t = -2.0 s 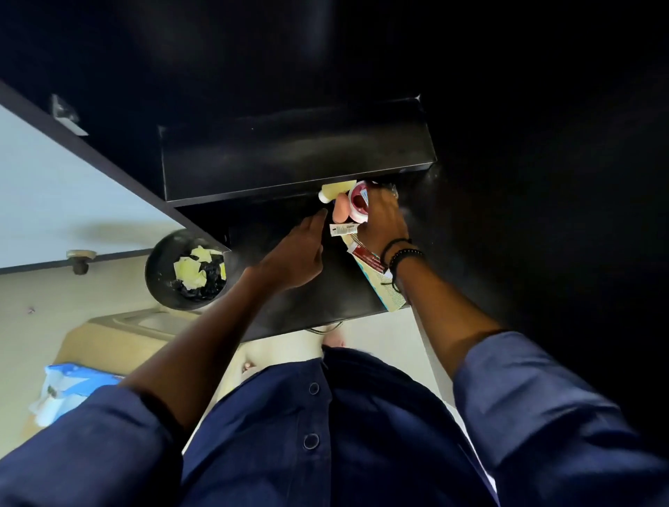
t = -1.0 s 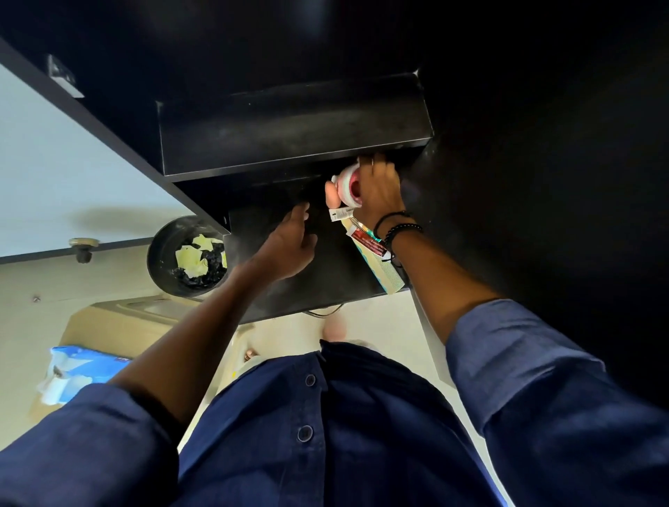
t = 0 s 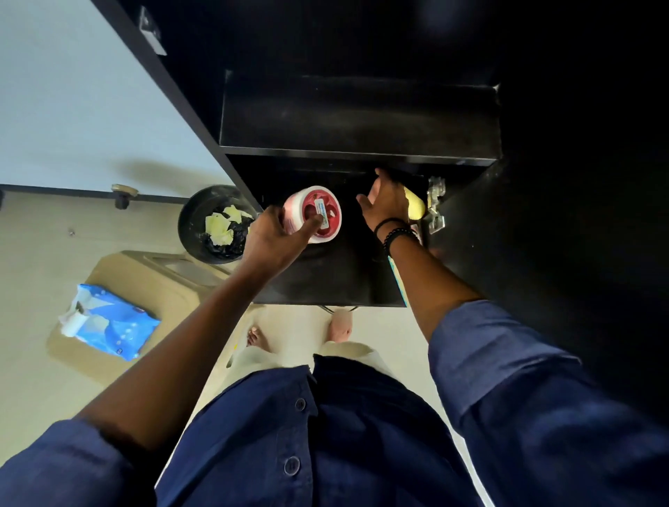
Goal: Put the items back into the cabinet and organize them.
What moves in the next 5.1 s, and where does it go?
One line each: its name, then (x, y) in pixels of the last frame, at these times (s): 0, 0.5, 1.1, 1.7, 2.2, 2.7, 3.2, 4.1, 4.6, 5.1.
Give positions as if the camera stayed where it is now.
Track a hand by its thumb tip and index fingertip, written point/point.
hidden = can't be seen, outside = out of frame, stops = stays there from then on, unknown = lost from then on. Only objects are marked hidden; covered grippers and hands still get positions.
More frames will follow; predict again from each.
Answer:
pink cream jar with white lid: (314, 214) (307, 226) hidden hidden hidden hidden hidden hidden hidden hidden
pink squeeze bottle: (375, 190) (361, 226) hidden hidden hidden hidden hidden hidden hidden hidden
left hand: (322, 216)/(294, 216) (306, 221)/(291, 221) unknown
right hand: (369, 195)/(383, 173) (355, 226)/(359, 214) unknown

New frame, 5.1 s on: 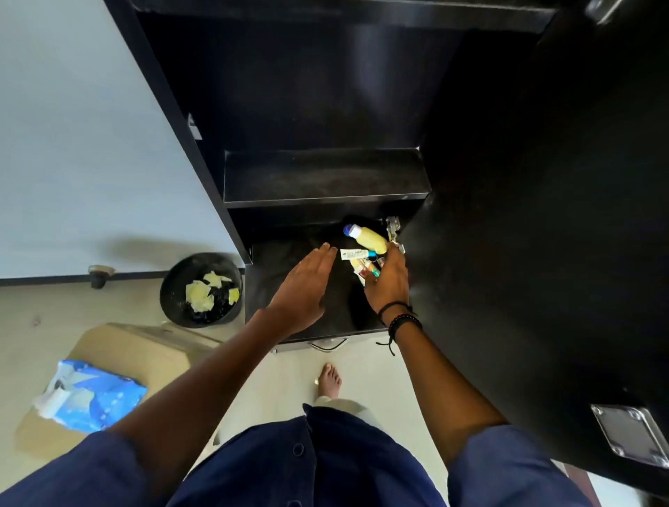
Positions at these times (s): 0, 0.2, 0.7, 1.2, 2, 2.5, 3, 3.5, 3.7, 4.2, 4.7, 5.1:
yellow squeeze bottle: (369, 238) (369, 238) (363, 234) (359, 233) (314, 263) (302, 269) (296, 259) (276, 228) (263, 193) outside hidden hidden
green and orange inhaler keychain: (372, 269) (372, 269) hidden hidden hidden hidden (363, 247) (348, 239) (351, 195) outside hidden hidden
left hand: (319, 293)/(332, 242) (322, 287)/(330, 241) (323, 275)/(325, 238) (325, 278)/(323, 249) (317, 268)/(310, 248) (308, 274)/(298, 257) (307, 263)/(294, 245) (295, 228)/(284, 214) (289, 188)/(276, 169) outside unknown
right hand: (369, 274)/(389, 245) (368, 272)/(385, 247) (370, 251)/(376, 229) (370, 240)/(371, 235) (369, 257)/(372, 251) (361, 261)/(366, 254) (350, 241)/(357, 233) (332, 211)/(325, 215) (307, 186)/(310, 173) outside unknown

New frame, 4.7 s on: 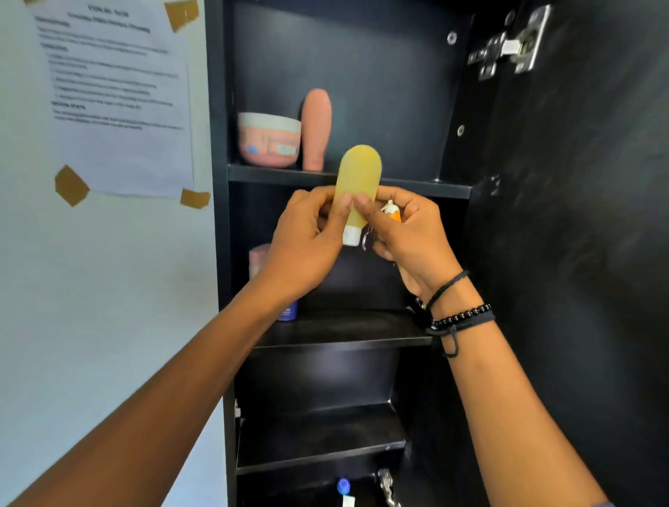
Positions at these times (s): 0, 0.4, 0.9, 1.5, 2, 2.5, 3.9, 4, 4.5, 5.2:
yellow squeeze bottle: (358, 190) (367, 108) (345, 129) (341, 148) (341, 148) hidden hidden hidden hidden hidden
green and orange inhaler keychain: (392, 214) (399, 123) (378, 138) (369, 251) (318, 316) (316, 315) hidden hidden hidden hidden
left hand: (346, 192)/(350, 190) (311, 185)/(303, 160) (309, 197)/(301, 163) (311, 272)/(309, 229) (303, 339)/(301, 311) (302, 352)/(304, 330) outside outside outside outside
right hand: (362, 193)/(357, 192) (351, 106)/(370, 122) (334, 130)/(356, 137) (340, 236)/(346, 254) (311, 314)/(307, 298) (322, 317)/(327, 305) outside outside outside outside

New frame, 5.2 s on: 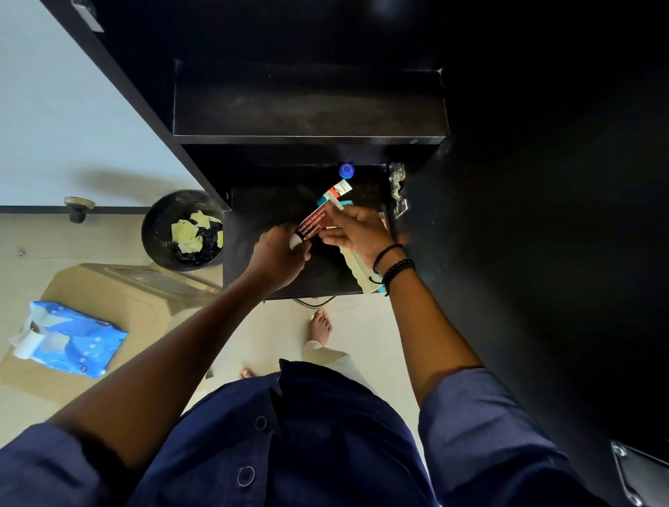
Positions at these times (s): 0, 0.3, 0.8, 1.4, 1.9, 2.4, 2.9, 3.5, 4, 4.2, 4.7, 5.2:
dark red ointment tube: (316, 221) (309, 206) (292, 184) (204, 124) (209, 85) (213, 83) stops
orange lip balm stick: (383, 220) (383, 218) (353, 211) (272, 127) (229, 64) (220, 68) stops
pair of cream and teal combs: (363, 263) (363, 263) (363, 263) (363, 263) (363, 263) (363, 263) (363, 263) (348, 245) (348, 244) (349, 246) (320, 235) (273, 220)
left hand: (308, 241)/(304, 237) (303, 232)/(294, 225) (281, 210)/(279, 218) (236, 151)/(242, 154) (222, 84)/(239, 104) (229, 99)/(236, 103) (240, 131)/(230, 119) (294, 220)/(285, 209) (295, 233)/(288, 225) (299, 234)/(293, 227) (286, 236)/(274, 226) (266, 210)/(263, 205)
right hand: (334, 209)/(332, 215) (372, 244)/(384, 224) (347, 226)/(353, 219) (282, 153)/(283, 131) (250, 71)/(247, 60) (246, 73)/(243, 55) (300, 88)/(291, 73) (350, 253)/(360, 240) (347, 253)/(367, 238) (344, 253)/(355, 246) (318, 243)/(330, 240) (285, 226)/(298, 213)

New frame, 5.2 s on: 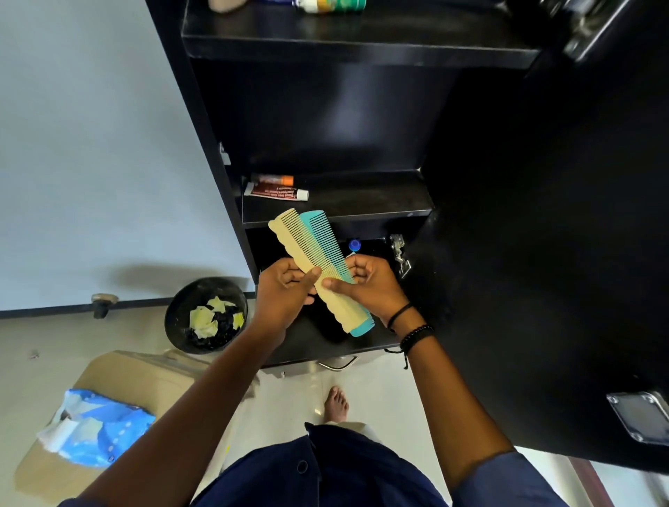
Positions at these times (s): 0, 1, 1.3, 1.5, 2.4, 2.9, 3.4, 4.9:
pair of cream and teal combs: (322, 272) (343, 189) (359, 184) (361, 181) (361, 190) (372, 188) stops
small white tube with teal cap: (347, 262) (347, 262) (347, 262) (347, 262) (347, 262) (347, 262) (347, 262) (341, 287)
left hand: (316, 266)/(312, 263) (340, 191)/(331, 192) (336, 198)/(316, 195) (325, 197)/(299, 188) (331, 217)/(311, 186) (345, 217)/(328, 186) (339, 260)/(334, 243) (304, 302)/(301, 292)
right hand: (328, 279)/(334, 270) (367, 181)/(365, 179) (377, 177)/(377, 179) (380, 173)/(380, 180) (373, 202)/(377, 202) (374, 210)/(382, 203) (359, 262)/(368, 257) (336, 297)/(345, 292)

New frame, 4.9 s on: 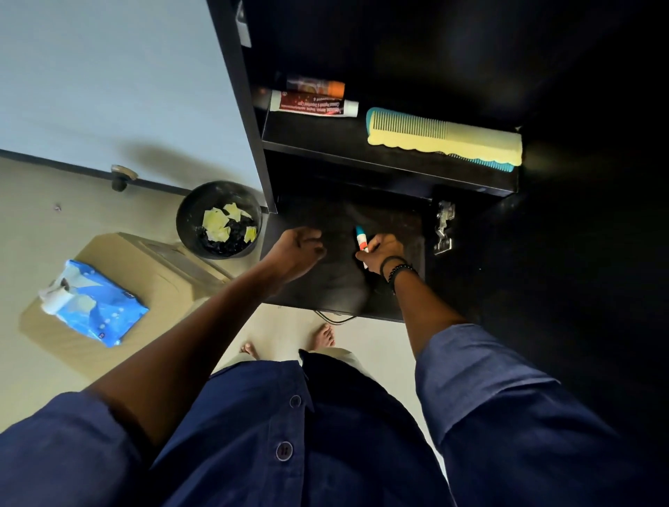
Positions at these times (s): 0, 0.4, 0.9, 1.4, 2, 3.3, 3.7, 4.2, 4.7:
small white tube with teal cap: (363, 245) (357, 254) (357, 251) (349, 249) (371, 175) (335, 132) (338, 128) (332, 126) (310, 126)
small blue balm jar: hidden (373, 240) (367, 246) (362, 249) hidden (373, 132) (369, 126) (367, 127) (359, 130)
left hand: (315, 256)/(315, 241) (311, 268)/(310, 249) (305, 271)/(305, 253) (321, 262)/(319, 243) (369, 186)/(372, 161) (308, 157)/(304, 110) (309, 149)/(313, 120) (306, 158)/(314, 110) (363, 265)/(375, 217)
right hand: (353, 254)/(366, 253) (361, 263)/(371, 255) (358, 253)/(371, 239) (345, 246)/(351, 250) (366, 180)/(366, 179) (363, 132)/(376, 123) (368, 133)/(382, 117) (369, 137)/(388, 116) (403, 268)/(436, 272)

